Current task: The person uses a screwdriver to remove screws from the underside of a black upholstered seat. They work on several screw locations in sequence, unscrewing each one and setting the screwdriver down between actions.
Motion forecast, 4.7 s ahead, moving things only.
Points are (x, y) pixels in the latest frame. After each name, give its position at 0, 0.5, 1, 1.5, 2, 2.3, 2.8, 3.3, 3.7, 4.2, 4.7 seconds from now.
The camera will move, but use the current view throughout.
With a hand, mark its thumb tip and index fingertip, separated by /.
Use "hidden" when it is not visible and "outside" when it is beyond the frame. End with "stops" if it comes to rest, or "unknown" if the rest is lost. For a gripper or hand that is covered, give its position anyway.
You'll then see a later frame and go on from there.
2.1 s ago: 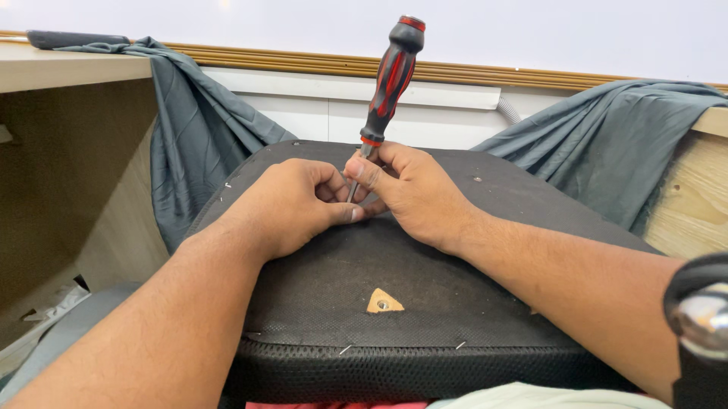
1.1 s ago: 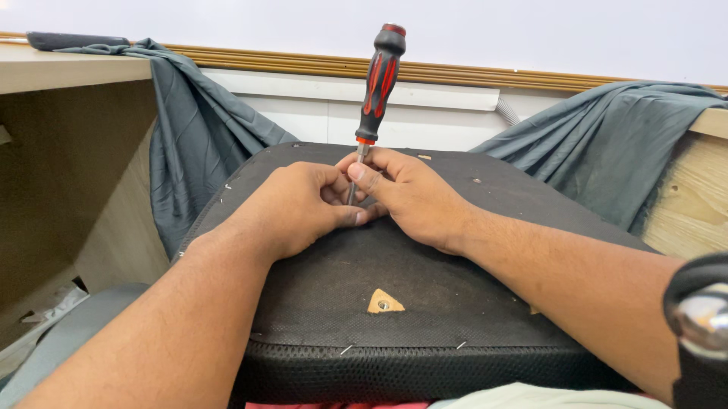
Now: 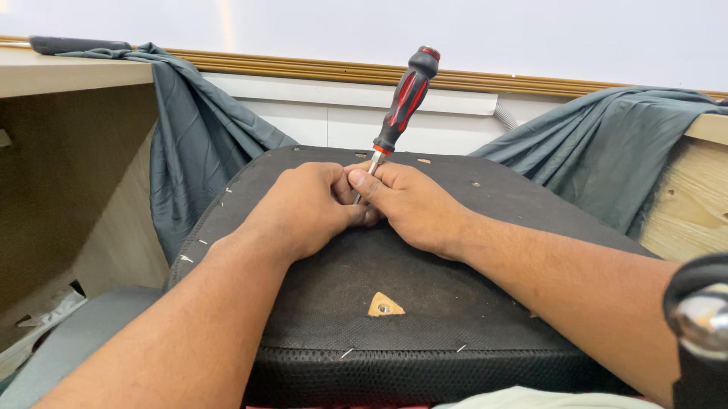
left hand: (356, 212)/(335, 214) (359, 216)/(356, 215) (369, 214)/(365, 215) (361, 217)/(348, 210) (357, 219)/(343, 212) (368, 214)/(370, 199) (363, 222)/(346, 217) (363, 218)/(336, 224) (361, 219)/(333, 223) (370, 217)/(341, 214) (349, 222)/(337, 218)

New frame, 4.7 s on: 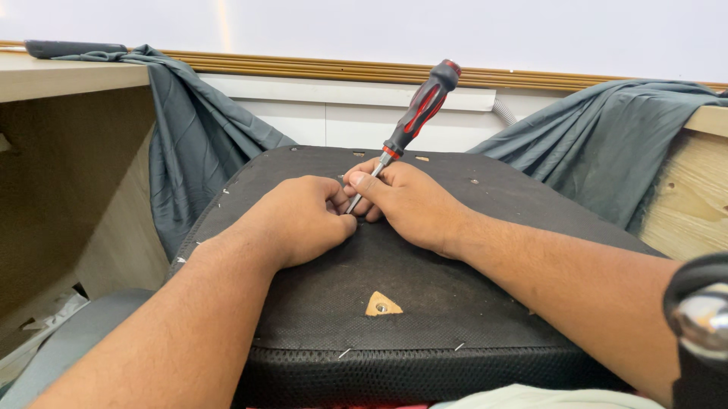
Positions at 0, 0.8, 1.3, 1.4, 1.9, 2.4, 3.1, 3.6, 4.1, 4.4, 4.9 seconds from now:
red and black screwdriver: (404, 133) (404, 140) (412, 130) (412, 130) (399, 127) (395, 128) (383, 121) (386, 123) stops
left hand: (350, 221)/(338, 217) (361, 214)/(341, 209) (351, 221)/(334, 218) (349, 223)/(332, 220) (352, 227)/(326, 228) (343, 225)/(330, 226) (348, 223)/(337, 224) (355, 227)/(323, 229) (353, 216)/(346, 208) (352, 207)/(350, 204) (354, 199)/(362, 196)
right hand: (355, 176)/(344, 191) (353, 178)/(344, 207) (371, 163)/(361, 194) (369, 160)/(361, 193) (358, 170)/(357, 202) (348, 176)/(350, 205) (350, 174)/(348, 201) (350, 176)/(348, 201) (352, 177)/(351, 196) (350, 182)/(338, 186) (358, 172)/(338, 183)

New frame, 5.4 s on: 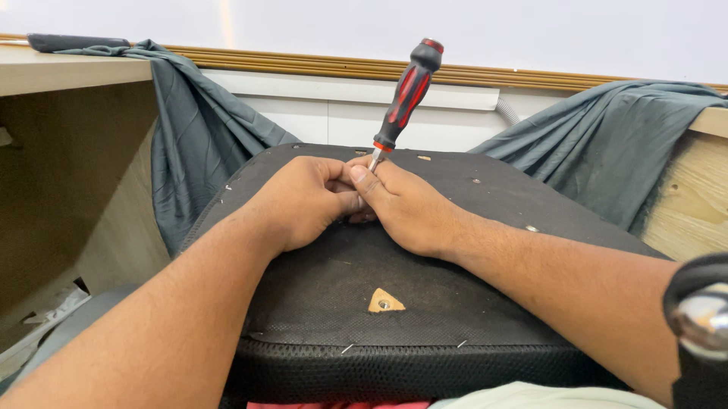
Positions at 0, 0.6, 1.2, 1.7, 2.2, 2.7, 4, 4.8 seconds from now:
red and black screwdriver: (394, 123) (391, 121) (396, 126) (398, 124) (400, 123) (402, 138) (382, 122) (377, 118)
left hand: (362, 198)/(363, 196) (362, 199)/(357, 192) (361, 196)/(370, 193) (362, 202)/(370, 195) (361, 205)/(355, 203) (357, 211)/(339, 207) (361, 217)/(339, 212) (351, 219)/(338, 219)
right hand: (359, 170)/(342, 185) (357, 173)/(344, 185) (358, 173)/(346, 190) (359, 176)/(349, 192) (358, 176)/(348, 191) (353, 186)/(347, 201) (355, 184)/(350, 179) (359, 180)/(347, 172)

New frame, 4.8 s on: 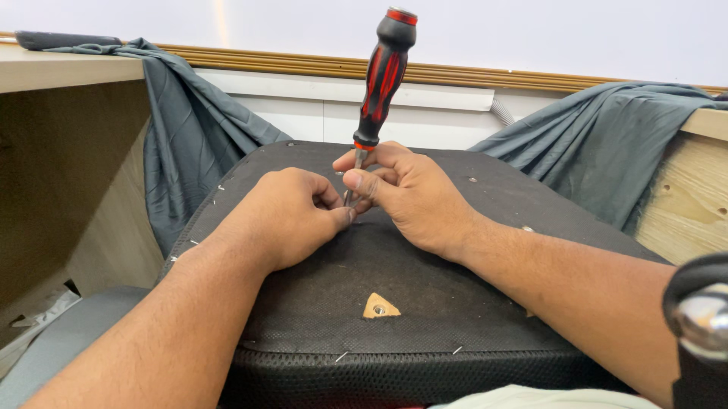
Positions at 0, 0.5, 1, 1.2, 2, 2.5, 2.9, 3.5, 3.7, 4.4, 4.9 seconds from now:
left hand: (346, 219)/(333, 218) (351, 218)/(330, 221) (352, 223)/(339, 220) (350, 205)/(354, 206) (360, 190)/(359, 198) (356, 204)/(338, 208) (359, 209)/(333, 211) (360, 196)/(356, 199) (361, 205)/(333, 208) (363, 204)/(356, 200) (364, 203)/(356, 208)
right hand: (354, 179)/(342, 170) (354, 166)/(340, 171) (353, 171)/(336, 177) (350, 171)/(333, 176) (350, 171)/(329, 162) (355, 170)/(333, 161) (355, 169)/(334, 162) (351, 166)/(328, 161) (355, 165)/(334, 162) stops

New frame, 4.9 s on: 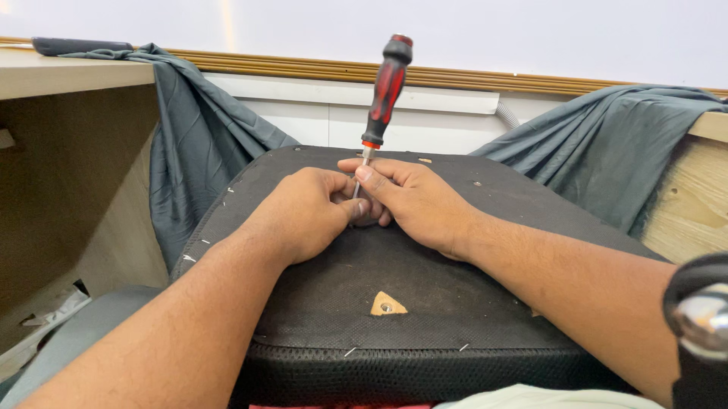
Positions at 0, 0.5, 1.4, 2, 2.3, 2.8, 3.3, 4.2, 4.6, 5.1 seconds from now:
red and black screwdriver: (377, 123) (398, 128) (429, 132) (456, 136) (499, 140) (520, 149) (513, 140) (511, 133) (518, 139) (537, 144)
left hand: (369, 208)/(362, 213) (356, 222)/(345, 216) (345, 235)/(340, 225) (371, 219)/(351, 212) (377, 181)/(355, 180) (469, 224)/(459, 214) (490, 230)/(491, 225) (504, 214)/(503, 202) (509, 226)/(505, 219) (500, 231)/(497, 226)
right hand: (362, 171)/(340, 171) (360, 174)/(347, 181) (388, 159)/(374, 175) (419, 159)/(408, 175) (465, 156)/(457, 171) (496, 157)/(488, 169) (511, 167)/(501, 166) (497, 157)/(480, 158) (527, 118)/(503, 151) (582, 102)/(529, 155)

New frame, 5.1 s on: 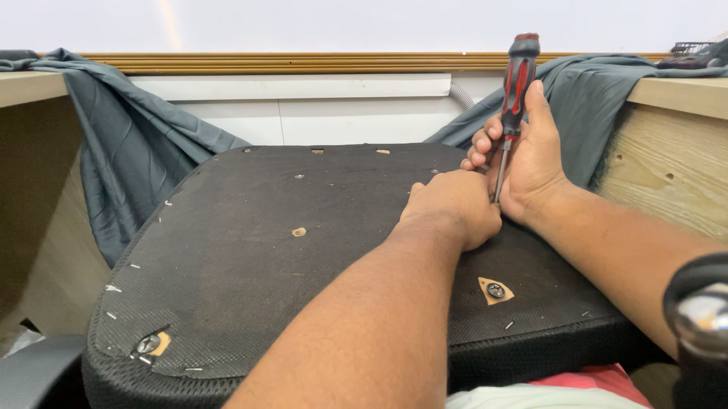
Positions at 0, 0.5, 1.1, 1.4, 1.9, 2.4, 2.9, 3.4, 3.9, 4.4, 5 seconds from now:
red and black screwdriver: (511, 123) (519, 124) (504, 127) (506, 124) (527, 117) (523, 122) (513, 124) (514, 124) (504, 121) (500, 122) (525, 126)
left hand: (487, 212)/(481, 207) (498, 215)/(484, 206) (496, 212)/(484, 206) (499, 214)/(491, 203) (506, 205)/(493, 193) (503, 209)/(494, 194) (490, 210)/(478, 203) (494, 211)/(488, 195) (487, 215)/(485, 196) (484, 213)/(482, 202) (482, 215)/(480, 200)
right hand: (548, 79)/(504, 134) (560, 77)/(512, 135) (539, 85)/(492, 141) (524, 86)/(495, 140) (506, 98)/(490, 137) (486, 123)/(481, 147) (476, 126)/(475, 145) (476, 125)/(477, 141) (475, 125)/(475, 143) (475, 127)/(475, 143) (486, 136)/(498, 153)

